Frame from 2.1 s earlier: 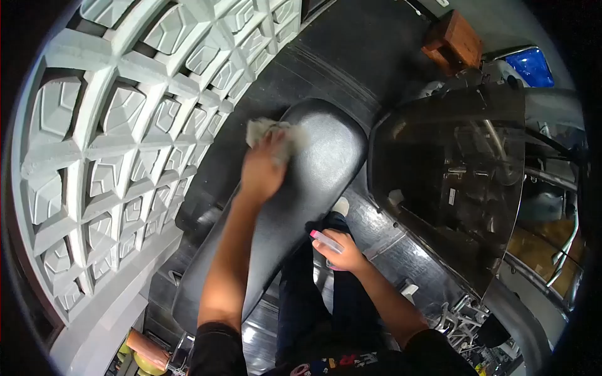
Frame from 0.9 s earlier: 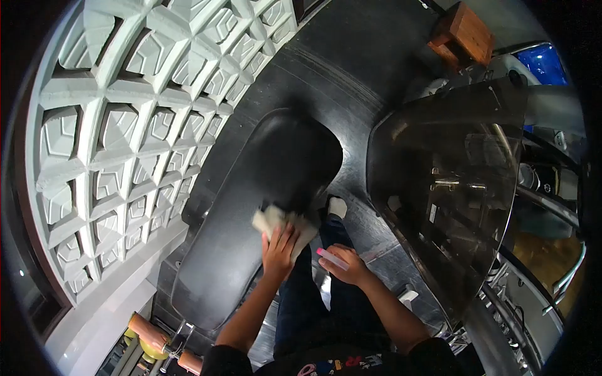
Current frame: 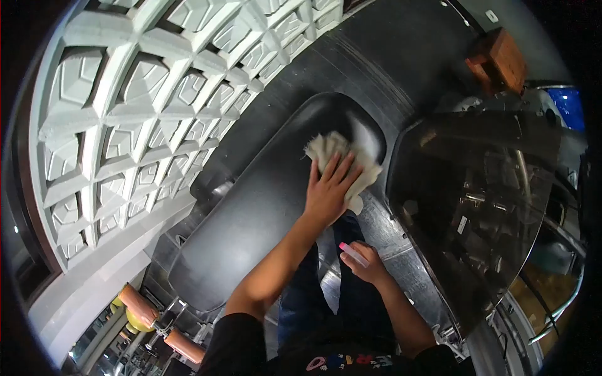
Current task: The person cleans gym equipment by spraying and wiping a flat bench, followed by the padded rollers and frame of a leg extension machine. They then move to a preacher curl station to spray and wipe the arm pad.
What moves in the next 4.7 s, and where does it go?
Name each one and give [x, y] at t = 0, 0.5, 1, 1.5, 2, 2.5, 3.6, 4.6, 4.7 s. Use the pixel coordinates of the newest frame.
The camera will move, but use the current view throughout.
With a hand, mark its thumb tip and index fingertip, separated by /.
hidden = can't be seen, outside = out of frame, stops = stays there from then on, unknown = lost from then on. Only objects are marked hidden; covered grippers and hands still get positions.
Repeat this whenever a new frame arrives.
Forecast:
beige cleaning cloth: [343, 166] [226, 259] [230, 208] [220, 202] [280, 159] [231, 224] [277, 196] [304, 196] [303, 200]
clear spray bottle with pink nozzle: [355, 255] [312, 259] [268, 264] [293, 258] [334, 251] [358, 230] [343, 260] [287, 295] [281, 299]
left hand: [349, 195]/[360, 167] [242, 269]/[229, 251] [241, 228]/[233, 204] [236, 206]/[223, 191] [285, 188]/[286, 158] [246, 230]/[231, 217] [288, 219]/[293, 189] [316, 227]/[322, 202] [308, 230]/[316, 208]
right hand: [342, 255]/[347, 254] [296, 260]/[307, 259] [255, 269]/[264, 262] [279, 262]/[288, 256] [320, 253]/[326, 248] [346, 229]/[355, 227] [330, 261]/[337, 255] [274, 295]/[272, 284] [270, 299]/[270, 289]

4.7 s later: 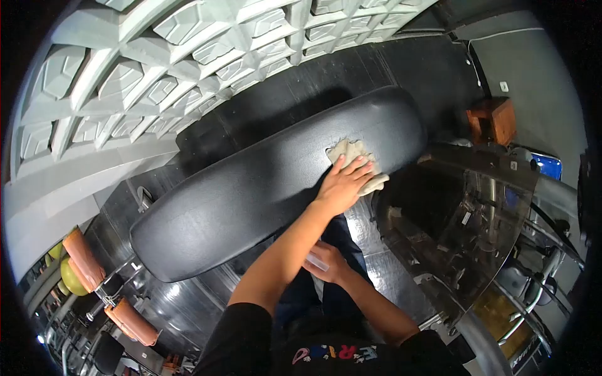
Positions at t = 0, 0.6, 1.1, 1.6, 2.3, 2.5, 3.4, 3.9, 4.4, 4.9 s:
beige cleaning cloth: [357, 164] [363, 177] [397, 184] [345, 151] [340, 142] [339, 144] [315, 132] [376, 102] [316, 167] [284, 146]
clear spray bottle with pink nozzle: [317, 262] [319, 275] [329, 271] [343, 240] [284, 210] [295, 203] [261, 208] [259, 209] [255, 210] [266, 216]
left hand: [354, 194]/[372, 173] [366, 202]/[382, 186] [390, 181]/[392, 174] [320, 245]/[311, 215] [301, 219]/[291, 200] [309, 208]/[302, 202] [259, 196]/[269, 194] [259, 195]/[268, 193] [251, 197]/[264, 187] [273, 211]/[279, 203]
right hand: [302, 262]/[304, 250] [302, 274]/[303, 263] [314, 273]/[317, 265] [323, 244]/[333, 230] [316, 174]/[312, 144] [319, 161]/[322, 132] [312, 138]/[305, 126] [372, 108]/[379, 86] [319, 188]/[304, 182] [280, 170]/[270, 156]

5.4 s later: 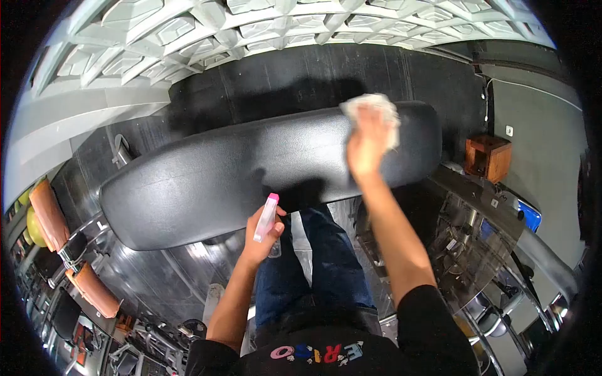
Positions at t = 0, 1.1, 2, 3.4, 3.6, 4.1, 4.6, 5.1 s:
beige cleaning cloth: [373, 118] [409, 142] [337, 142] [317, 150] [413, 120] [404, 162] [367, 108] [301, 136]
clear spray bottle with pink nozzle: [268, 224] [304, 243] [257, 259] [284, 251] [305, 246] [334, 237] [313, 248] [262, 263]
left hand: [284, 225]/[282, 214] [317, 242]/[308, 246] [271, 258]/[266, 252] [298, 251]/[290, 243] [318, 246]/[311, 239] [349, 240]/[341, 231] [326, 248]/[320, 241] [274, 264]/[268, 257]
right hand: [358, 130]/[356, 111] [404, 163]/[402, 145] [336, 165]/[320, 150] [315, 167]/[302, 161] [413, 134]/[404, 118] [393, 174]/[397, 155] [364, 127]/[360, 111] [298, 151]/[283, 142]

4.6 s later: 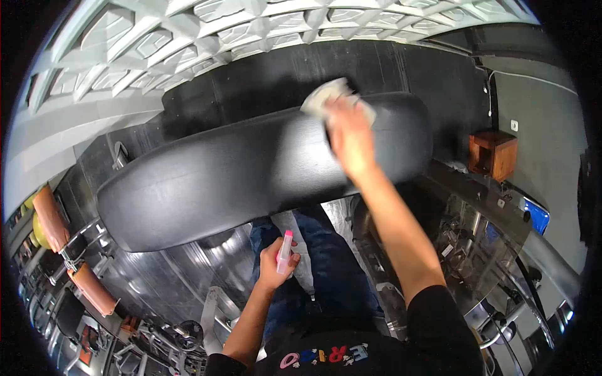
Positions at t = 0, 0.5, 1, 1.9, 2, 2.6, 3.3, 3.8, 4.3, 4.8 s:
beige cleaning cloth: [337, 103] [265, 140] [280, 181] [229, 156] [201, 204] [277, 143] [274, 144] [206, 135] [170, 178] [170, 155]
clear spray bottle with pink nozzle: [285, 254] [236, 267] [218, 267] [207, 280] [207, 282] [193, 264] [201, 253] [209, 277] [191, 288] [187, 278]
left hand: [299, 255]/[293, 247] [247, 268]/[242, 261] [226, 271]/[218, 267] [213, 283]/[209, 276] [214, 285]/[211, 278] [198, 263]/[198, 260] [204, 245]/[209, 238] [219, 277]/[216, 269] [198, 290]/[195, 283] [193, 280]/[191, 272]
right hand: [333, 124]/[326, 107] [265, 154]/[248, 145] [281, 200]/[267, 186] [228, 171]/[214, 157] [201, 222]/[189, 213] [266, 150]/[258, 126] [261, 158]/[250, 137] [205, 149]/[191, 142] [178, 196]/[162, 189] [174, 167]/[161, 158]

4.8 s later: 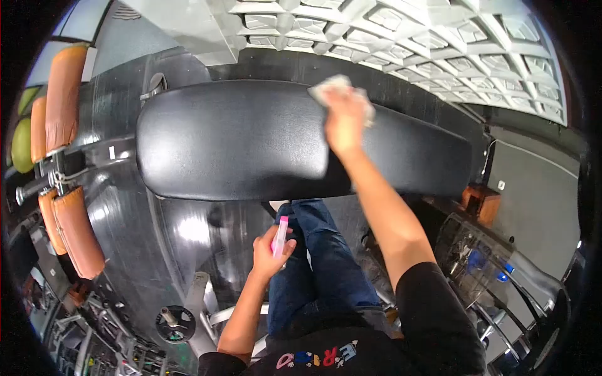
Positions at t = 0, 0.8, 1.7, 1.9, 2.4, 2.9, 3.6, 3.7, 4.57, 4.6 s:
beige cleaning cloth: [342, 100] [388, 111] [249, 158] [288, 120] [207, 170] [397, 164] [424, 137] [384, 136] [312, 106] [300, 101]
clear spray bottle with pink nozzle: [280, 239] [291, 239] [227, 253] [217, 258] [219, 253] [246, 228] [298, 203] [305, 196] [280, 201] [276, 202]
left hand: [294, 241]/[287, 233] [293, 226]/[293, 228] [236, 247]/[240, 242] [223, 252]/[226, 248] [229, 253]/[228, 249] [258, 225]/[253, 228] [313, 200]/[306, 202] [320, 190]/[312, 193] [290, 187]/[287, 191] [286, 187]/[284, 190]
right hand: [335, 111]/[327, 96] [376, 124]/[375, 106] [241, 172]/[222, 159] [286, 134]/[269, 122] [197, 190]/[182, 183] [396, 173]/[391, 157] [419, 141]/[421, 125] [378, 146]/[376, 127] [299, 118]/[294, 101] [283, 114]/[275, 97]

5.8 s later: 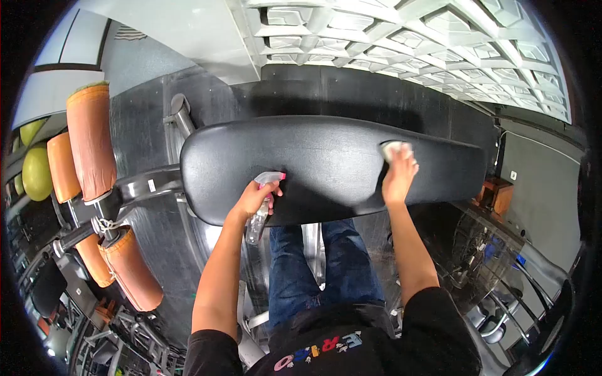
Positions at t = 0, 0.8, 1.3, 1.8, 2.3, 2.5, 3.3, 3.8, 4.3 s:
beige cleaning cloth: [398, 153] [390, 151] [374, 189] [329, 142] [399, 172] [319, 128] [268, 149] [392, 170] [241, 190]
clear spray bottle with pink nozzle: [262, 201] [263, 202] [263, 201] [266, 180] [265, 193] [238, 206] [269, 249] [268, 247] [238, 270]
left hand: [278, 182]/[279, 182] [279, 183]/[280, 187] [279, 183]/[280, 185] [274, 158]/[273, 159] [266, 169]/[265, 162] [225, 188]/[239, 185] [268, 234]/[269, 225] [275, 239]/[273, 248] [241, 259]/[240, 249]
right hand: [395, 165]/[392, 151] [385, 157]/[381, 142] [374, 203]/[364, 189] [321, 157]/[312, 140] [398, 183]/[400, 165] [311, 140]/[304, 129] [263, 163]/[246, 155] [396, 180]/[392, 164] [231, 205]/[221, 196]

